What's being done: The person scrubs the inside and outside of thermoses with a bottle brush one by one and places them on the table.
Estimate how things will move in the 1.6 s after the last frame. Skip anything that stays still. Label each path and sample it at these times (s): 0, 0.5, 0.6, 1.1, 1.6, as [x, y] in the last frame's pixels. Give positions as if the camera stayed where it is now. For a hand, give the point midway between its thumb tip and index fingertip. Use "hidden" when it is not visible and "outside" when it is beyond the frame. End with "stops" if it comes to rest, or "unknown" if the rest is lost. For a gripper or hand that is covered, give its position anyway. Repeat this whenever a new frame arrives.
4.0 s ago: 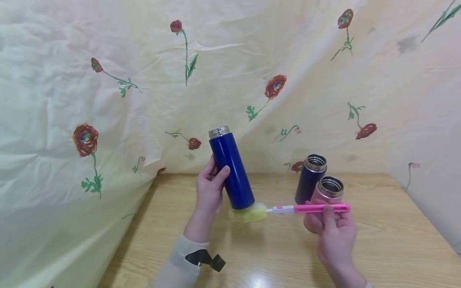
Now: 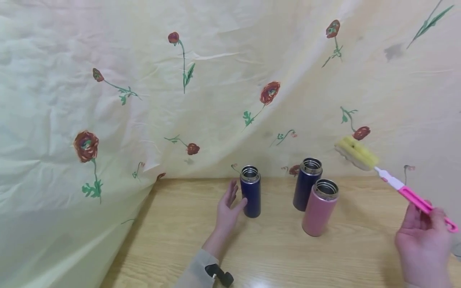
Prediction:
pink bottle brush with yellow sponge head: hidden hidden [358, 207] [350, 213] [344, 216]

